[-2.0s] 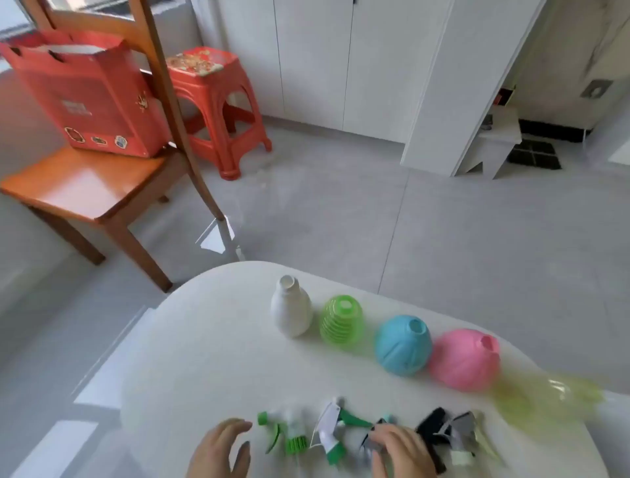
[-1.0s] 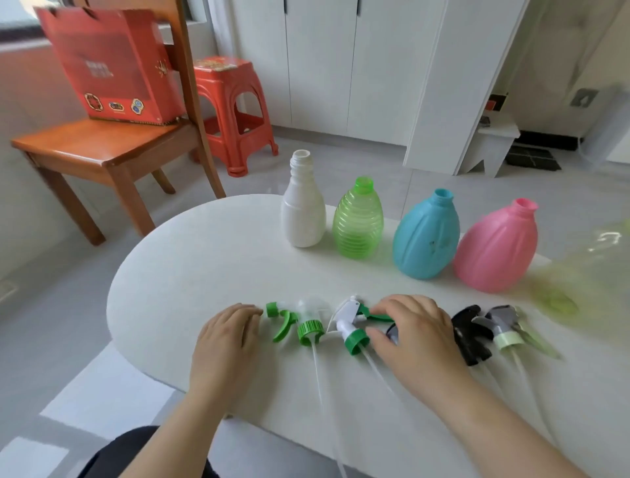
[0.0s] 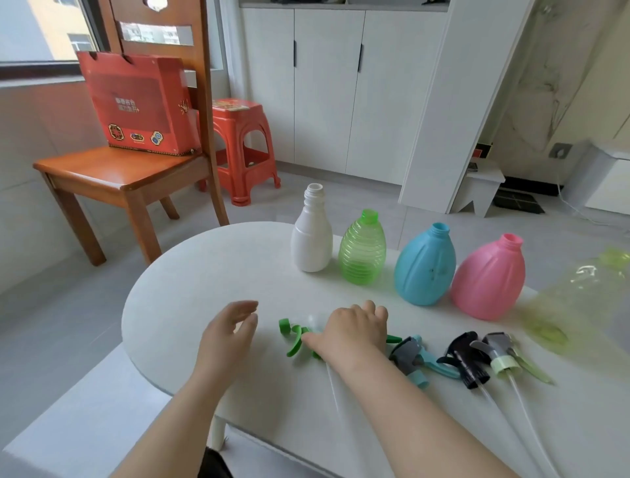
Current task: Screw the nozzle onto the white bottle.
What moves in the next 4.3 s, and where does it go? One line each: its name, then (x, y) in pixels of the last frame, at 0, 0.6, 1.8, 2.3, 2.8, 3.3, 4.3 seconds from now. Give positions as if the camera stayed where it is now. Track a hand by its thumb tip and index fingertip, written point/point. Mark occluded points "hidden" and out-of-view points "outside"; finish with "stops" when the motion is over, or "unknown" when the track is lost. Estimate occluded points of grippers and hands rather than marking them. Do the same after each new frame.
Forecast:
white bottle: (312, 235) (312, 235) (271, 290) (248, 339) (249, 333) (254, 329) (265, 313)
clear spray nozzle with light green trigger: (306, 333) (345, 247) (391, 222) (458, 149) (440, 151) (324, 205) (317, 228)
left hand: (251, 313)/(259, 301) (315, 261)/(284, 226) (279, 326)/(269, 259) (254, 381)/(249, 314) (255, 371)/(254, 305) (263, 367)/(258, 300) (282, 349)/(251, 284)
right hand: (304, 327)/(334, 322) (346, 249)/(338, 263) (381, 245)/(387, 234) (441, 159)/(436, 156) (425, 160)/(422, 158) (305, 235)/(306, 213) (291, 265)/(291, 245)

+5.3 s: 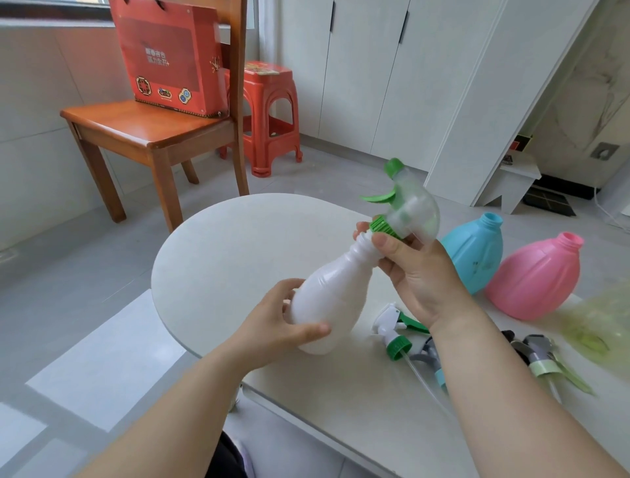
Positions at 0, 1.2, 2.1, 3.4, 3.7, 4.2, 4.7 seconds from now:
white bottle: (332, 300) (348, 288) (347, 283) stops
clear spray nozzle with light green trigger: (405, 205) (367, 204) (366, 205) (366, 204) stops
left hand: (332, 328)/(314, 282) (369, 316)/(330, 255) (369, 306)/(336, 252) (371, 306)/(340, 256) (370, 306)/(343, 255) (370, 307)/(347, 253) (365, 306)/(347, 257)
right hand: (375, 239)/(372, 220) (344, 245)/(347, 229) (340, 239)/(354, 228) (337, 232)/(364, 229) (337, 236)/(351, 212) (334, 231)/(347, 219) (335, 243)/(343, 226)

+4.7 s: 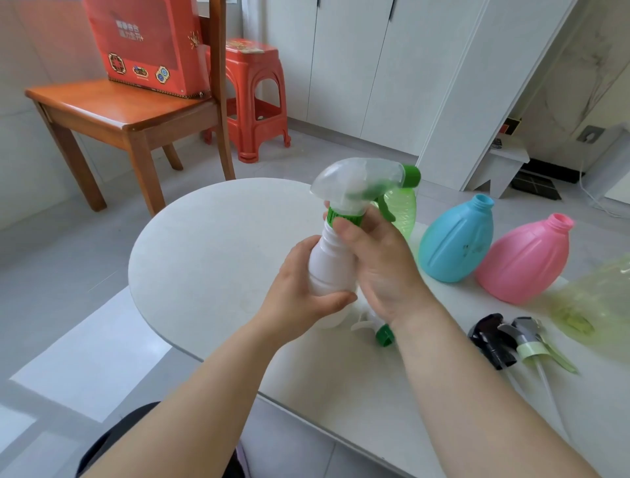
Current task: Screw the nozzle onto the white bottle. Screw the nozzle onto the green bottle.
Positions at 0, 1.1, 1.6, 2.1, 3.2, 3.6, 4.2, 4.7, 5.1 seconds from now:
white bottle: (332, 268) (337, 287) (338, 295) (339, 294) (325, 261) (329, 206) (324, 196) stops
clear spray nozzle with light green trigger: (358, 184) (367, 200) (346, 199) (359, 201) (333, 155) (351, 123) (344, 114) stops
white spray nozzle with dark green trigger: (375, 326) (375, 326) (375, 326) (375, 326) (375, 326) (375, 326) (375, 326) (375, 326) (398, 329)
left hand: (353, 294)/(335, 243) (348, 312)/(350, 245) (353, 337)/(334, 257) (356, 331)/(342, 268) (333, 301)/(309, 229) (308, 282)/(288, 245) (309, 281)/(290, 245) (311, 284)/(295, 250) (327, 301)/(319, 275)
right hand: (321, 227)/(329, 209) (329, 246)/(320, 219) (318, 250)/(305, 242) (323, 228)/(310, 226) (316, 201)/(313, 181) (323, 144)/(340, 139) (318, 134)/(340, 134) (349, 138)/(378, 132) (381, 320)/(394, 314)

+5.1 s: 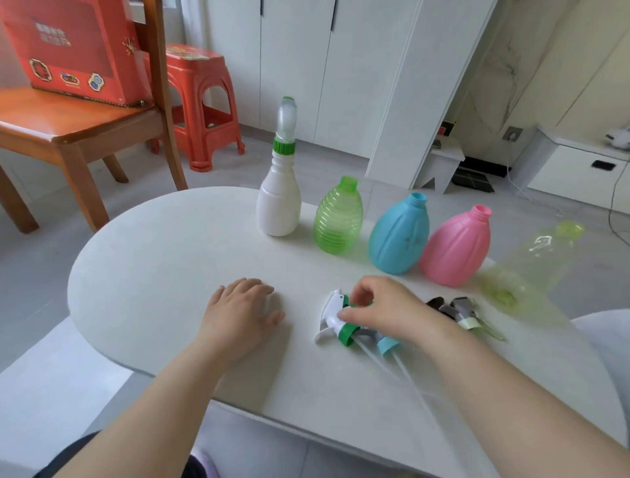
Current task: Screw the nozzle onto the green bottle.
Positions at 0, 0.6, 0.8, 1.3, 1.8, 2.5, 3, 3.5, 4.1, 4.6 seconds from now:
green ribbed bottle: (339, 219) (339, 219) (339, 219) (339, 219) (334, 225) (281, 293) (282, 292) (289, 291) (295, 281) (296, 285)
white spray nozzle with dark green trigger: (336, 316) (348, 272) (384, 223) (416, 205) (432, 202) (450, 148) (432, 158) (335, 198) (347, 209) (320, 190)
left hand: (284, 302)/(275, 278) (266, 293)/(262, 280) (299, 272)/(291, 254) (351, 240)/(306, 193) (354, 244)/(327, 204) (291, 329)/(276, 267) (289, 328)/(278, 264) (290, 319)/(286, 260) (317, 316)/(286, 257) (314, 312)/(286, 260)
right hand: (334, 314)/(346, 307) (339, 285)/(348, 284) (381, 233)/(380, 231) (412, 212)/(412, 210) (426, 212)/(429, 210) (443, 150)/(435, 150) (423, 159)/(416, 158) (331, 222)/(324, 214) (308, 219)/(318, 223) (287, 223)/(305, 215)

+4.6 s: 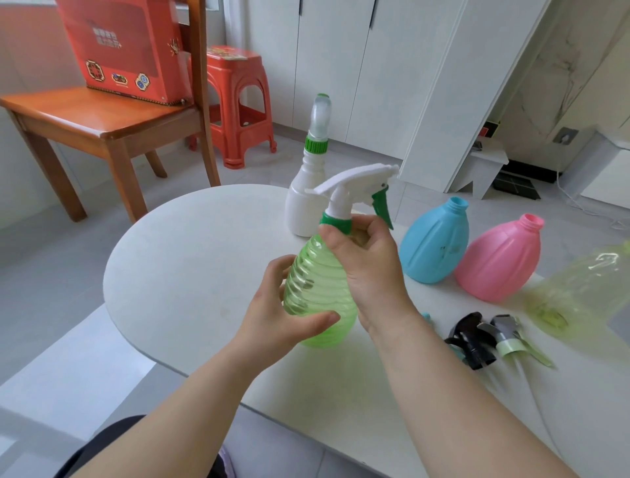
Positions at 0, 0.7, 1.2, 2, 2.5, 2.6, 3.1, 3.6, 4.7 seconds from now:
green ribbed bottle: (321, 290) (312, 284) (320, 287) (332, 331) (334, 329) (336, 321) (336, 300) (331, 296) (368, 225)
white spray nozzle with dark green trigger: (351, 191) (360, 202) (337, 184) (356, 204) (364, 196) (366, 195) (351, 195) (354, 203) (411, 160)
left hand: (339, 321)/(312, 263) (338, 315)/(309, 261) (322, 321)/(309, 261) (320, 346)/(349, 304) (325, 340)/(349, 300) (329, 338)/(347, 291) (347, 349)/(333, 274) (349, 342)/(324, 274) (309, 298)/(301, 262)
right hand: (316, 225)/(335, 218) (312, 216)/(335, 220) (311, 219)/(316, 203) (311, 253)/(298, 242) (321, 249)/(318, 256) (324, 249)/(335, 256) (312, 232)/(313, 242) (319, 232)/(324, 239) (373, 181)/(384, 177)

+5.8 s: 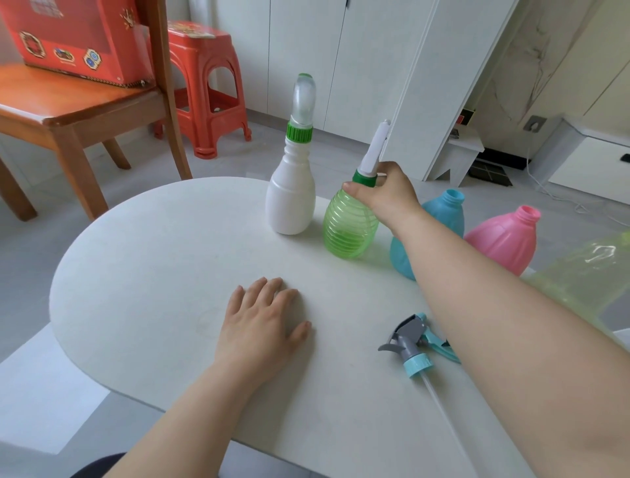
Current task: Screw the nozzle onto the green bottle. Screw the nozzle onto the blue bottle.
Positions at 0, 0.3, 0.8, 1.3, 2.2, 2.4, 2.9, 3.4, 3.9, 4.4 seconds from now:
blue bottle: (433, 227) (433, 227) (433, 227) (433, 227) (433, 227) (432, 240) (383, 311) (348, 324) (349, 319) (345, 319)
grey and turquoise spray nozzle: (411, 341) (411, 341) (419, 346) (428, 328) (561, 271) (574, 271) (579, 235) (570, 171) (431, 220) (421, 230)
left hand: (310, 311)/(298, 277) (309, 318)/(298, 282) (306, 341)/(300, 305) (303, 342)/(303, 316) (449, 261)/(401, 197) (451, 263)/(414, 206) (410, 353)/(384, 266) (369, 379)/(346, 270) (369, 375)/(333, 257) (364, 368)/(335, 268)
right hand: (341, 181)/(367, 164) (372, 220)/(393, 195) (399, 357)/(434, 335) (415, 345)/(416, 331) (554, 297)/(532, 283) (560, 291)/(542, 282) (557, 241)/(525, 225) (543, 178)/(522, 164) (409, 235)/(400, 225) (385, 260)/(379, 247)

